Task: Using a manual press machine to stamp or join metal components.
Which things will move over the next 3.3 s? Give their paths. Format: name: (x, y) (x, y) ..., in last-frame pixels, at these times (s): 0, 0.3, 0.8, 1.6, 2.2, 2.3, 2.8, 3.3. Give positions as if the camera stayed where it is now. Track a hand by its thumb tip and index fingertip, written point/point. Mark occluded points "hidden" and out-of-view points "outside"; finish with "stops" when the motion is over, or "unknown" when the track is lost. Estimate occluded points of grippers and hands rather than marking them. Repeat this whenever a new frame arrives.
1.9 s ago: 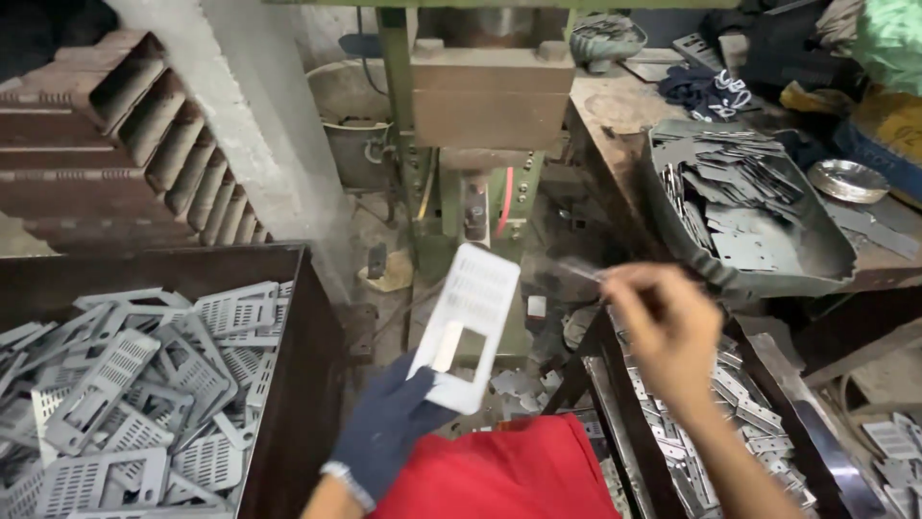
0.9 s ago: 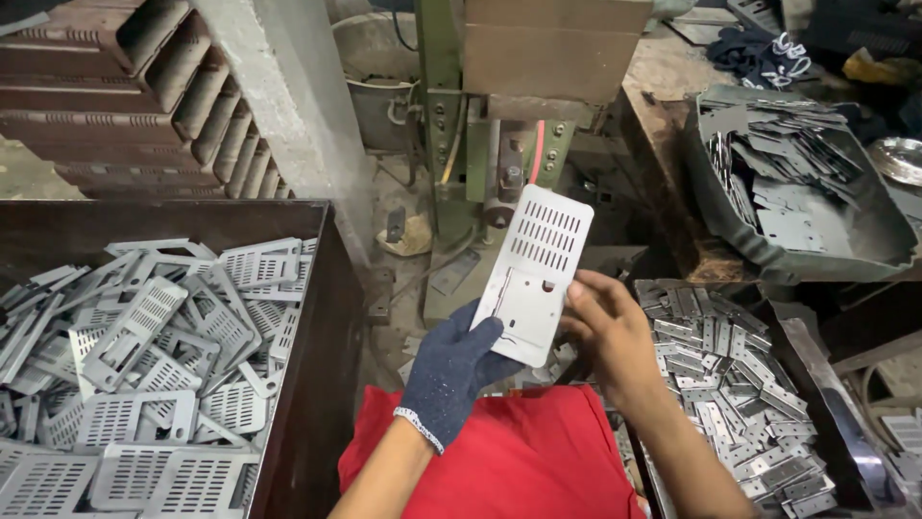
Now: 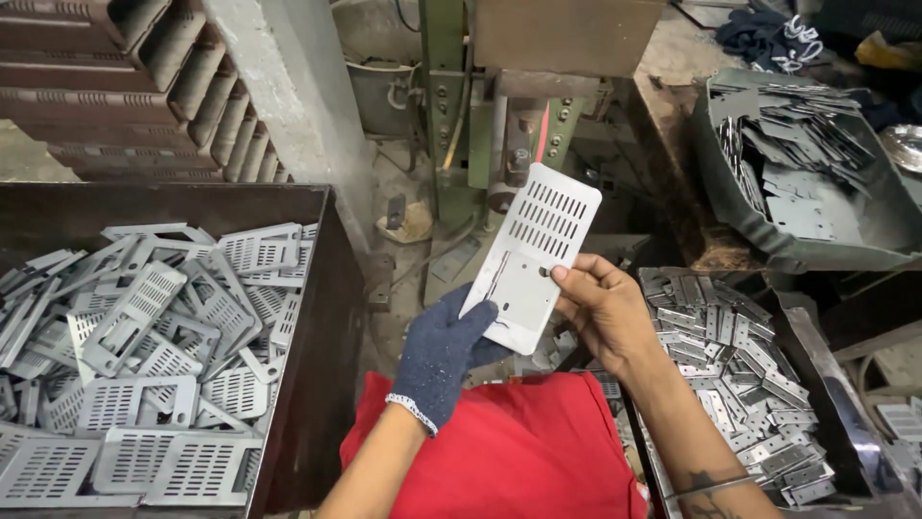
slotted grey metal panel: (532, 259) (532, 258) (539, 250) (541, 156) (539, 157) (543, 150) stops
small square metal cover plate: (524, 290) (524, 289) (530, 282) (544, 170) (544, 167) (545, 161) (545, 164) (546, 156)
left hand: (488, 306)/(495, 287) (488, 306)/(496, 288) (495, 295)/(504, 280) (507, 182)/(516, 180) (502, 198)/(504, 178) (503, 189)/(507, 168) (503, 190)/(504, 169) (508, 179)/(510, 158)
right hand: (562, 270)/(561, 263) (563, 270)/(562, 261) (570, 260)/(568, 253) (580, 148)/(570, 145) (581, 143)/(573, 139) (583, 139)/(573, 135) (589, 139)/(584, 133) (591, 128)/(583, 122)

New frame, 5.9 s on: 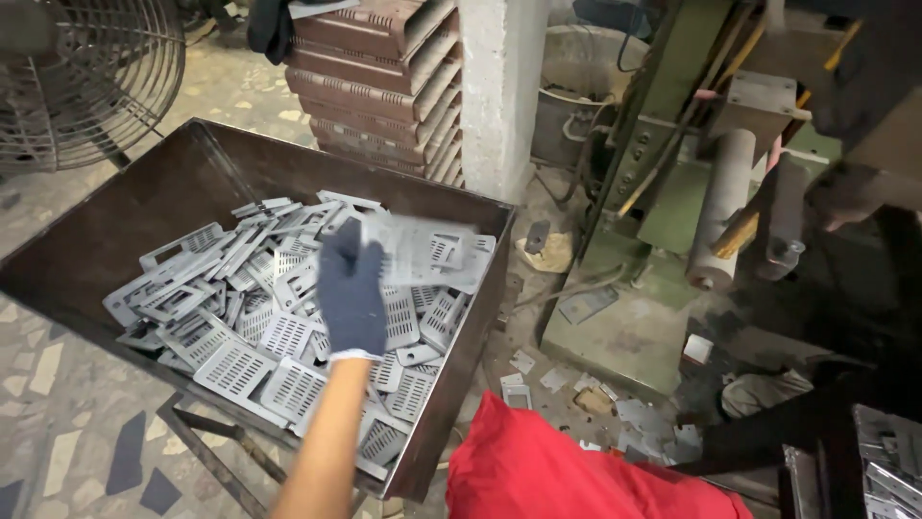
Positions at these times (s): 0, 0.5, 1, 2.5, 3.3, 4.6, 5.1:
slotted grey metal panel: (411, 252) (563, 373) (595, 304) (629, 420) (628, 408) (646, 390) (651, 388)
small metal hinge: hidden hidden hidden (641, 462) (649, 445) (668, 432) (675, 429)
left hand: (374, 246)/(359, 225) (513, 325)/(529, 306) (546, 295)/(550, 278) (617, 452)/(625, 416) (614, 444)/(620, 411) (612, 415)/(624, 399) (618, 409)/(630, 396)

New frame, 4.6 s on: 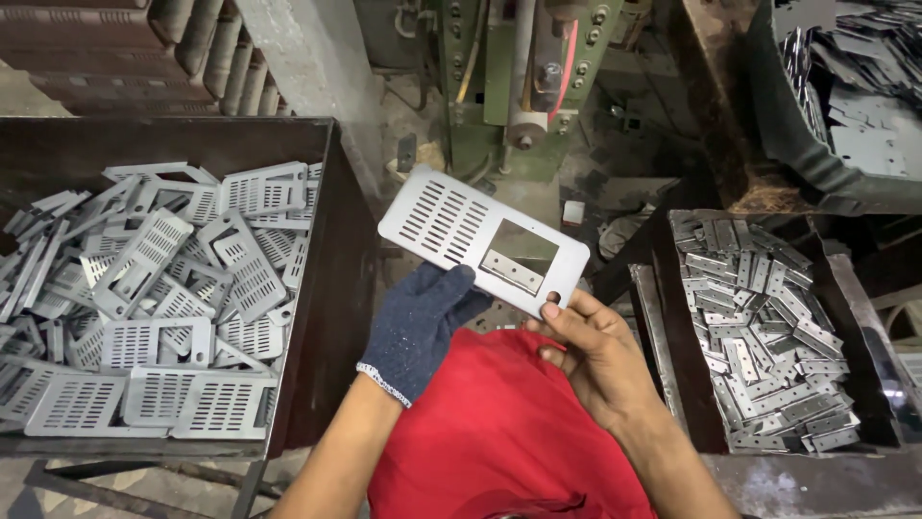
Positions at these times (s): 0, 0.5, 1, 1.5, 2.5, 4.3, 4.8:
slotted grey metal panel: (484, 242) (487, 238) (488, 146) (544, 31) (547, 31) (459, 84) (481, 194)
small metal hinge: (511, 272) (514, 267) (525, 174) (571, 51) (572, 50) (462, 122) (469, 219)
small square metal cover plate: hidden hidden hidden hidden hidden (889, 125) outside
left hand: (459, 276)/(470, 257) (458, 267)/(470, 252) (464, 186)/(463, 173) (519, 42)/(532, 46) (496, 26)/(515, 30) (426, 111)/(429, 105) unknown
right hand: (551, 309)/(541, 293) (555, 308)/(543, 293) (581, 217)/(572, 212) (628, 80)/(639, 85) (623, 79)/(633, 86) (866, 138)/(905, 132) outside

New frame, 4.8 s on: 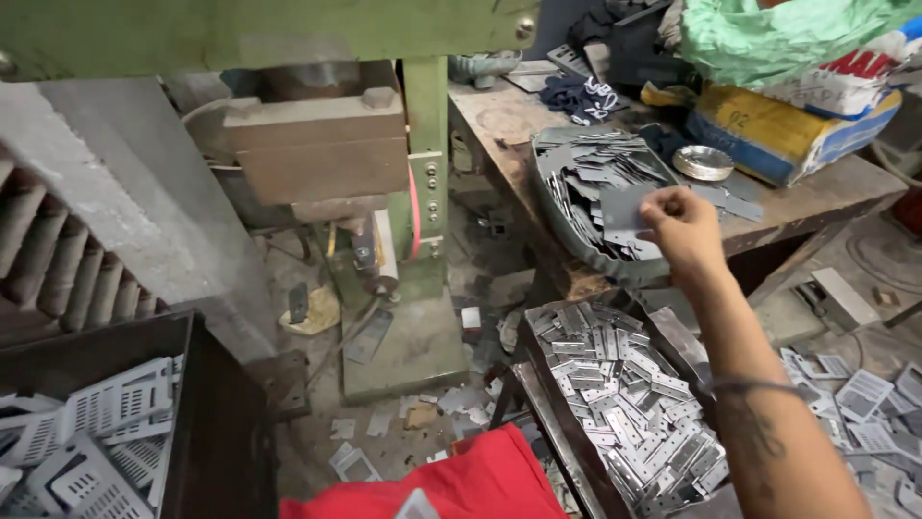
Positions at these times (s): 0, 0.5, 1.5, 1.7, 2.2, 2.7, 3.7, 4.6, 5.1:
slotted grey metal panel: (339, 359) (380, 443) (426, 378) (424, 374) (424, 369) (424, 366) (419, 315) (377, 269) (378, 264)
small metal hinge: (332, 385) (359, 470) (400, 398) (397, 395) (396, 391) (395, 387) (387, 336) (347, 273) (349, 269)
small square metal cover plate: (630, 208) (464, 383) (428, 404) (424, 401) (422, 397) (423, 393) (417, 345) (383, 273) (385, 268)
right hand: (639, 212)/(640, 207) (476, 386)/(466, 383) (462, 373)/(455, 360) (458, 374)/(451, 363) (457, 370)/(449, 362) (458, 368)/(451, 358) (461, 311)/(455, 309) (418, 241)/(415, 241) (419, 229)/(416, 228)

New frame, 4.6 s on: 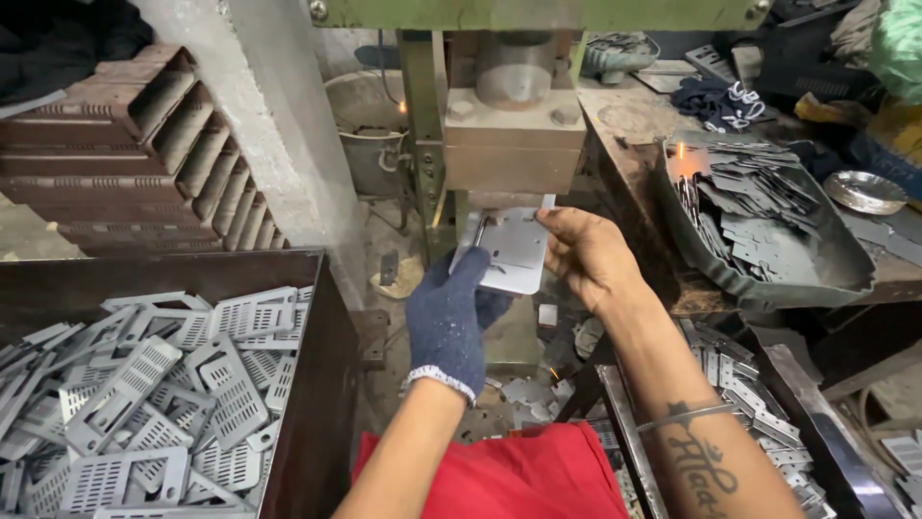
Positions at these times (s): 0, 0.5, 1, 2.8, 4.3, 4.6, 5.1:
slotted grey metal panel: hidden hidden hidden hidden (192, 369) (172, 287) (405, 377)
small metal hinge: hidden hidden hidden hidden (741, 480) (722, 447) (551, 373)
left hand: (476, 254)/(482, 245) (480, 247)/(482, 237) (478, 257)/(474, 238) (214, 422)/(201, 414) (203, 454)/(194, 448) (184, 319)/(175, 318) (391, 323)/(392, 315)
right hand: (548, 216)/(546, 216) (551, 204)/(547, 204) (551, 200)/(548, 201) (870, 485)/(864, 467) (753, 479)/(758, 488) (738, 458)/(751, 447) (564, 385)/(557, 367)

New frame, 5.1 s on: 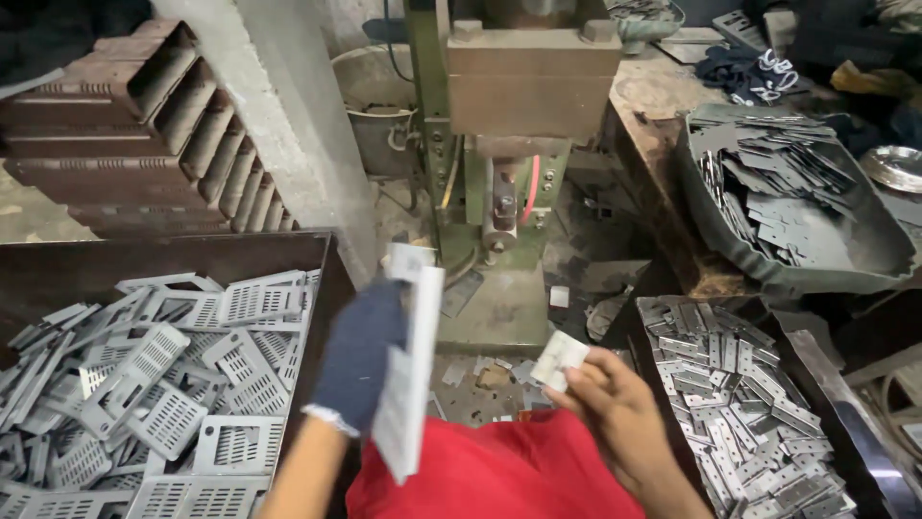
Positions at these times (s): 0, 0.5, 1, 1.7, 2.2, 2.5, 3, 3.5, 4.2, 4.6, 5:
slotted grey metal panel: (409, 363) (499, 389) (494, 376) (510, 298) (497, 294) (493, 292) (490, 285) (475, 194) (475, 188) (479, 187) (495, 186)
small metal hinge: (559, 360) (511, 354) (517, 355) (544, 313) (534, 317) (532, 313) (529, 306) (517, 210) (518, 203) (520, 199) (528, 196)
left hand: (395, 309)/(396, 300) (495, 338)/(509, 318) (486, 338)/(506, 312) (508, 328)/(518, 325) (489, 332)/(492, 323) (488, 334)/(492, 324) (484, 329)/(482, 314) (472, 221)/(480, 236) (467, 205)/(468, 212) (411, 202)/(416, 204) (427, 202)/(430, 199)
right hand: (573, 373)/(566, 354) (529, 370)/(523, 344) (553, 364)/(545, 371) (564, 337)/(557, 325) (585, 331)/(579, 323) (583, 324)/(577, 316) (580, 316)/(573, 309) (572, 210)/(567, 215) (562, 200)/(562, 205) (572, 199)/(569, 201) (586, 201)/(584, 204)

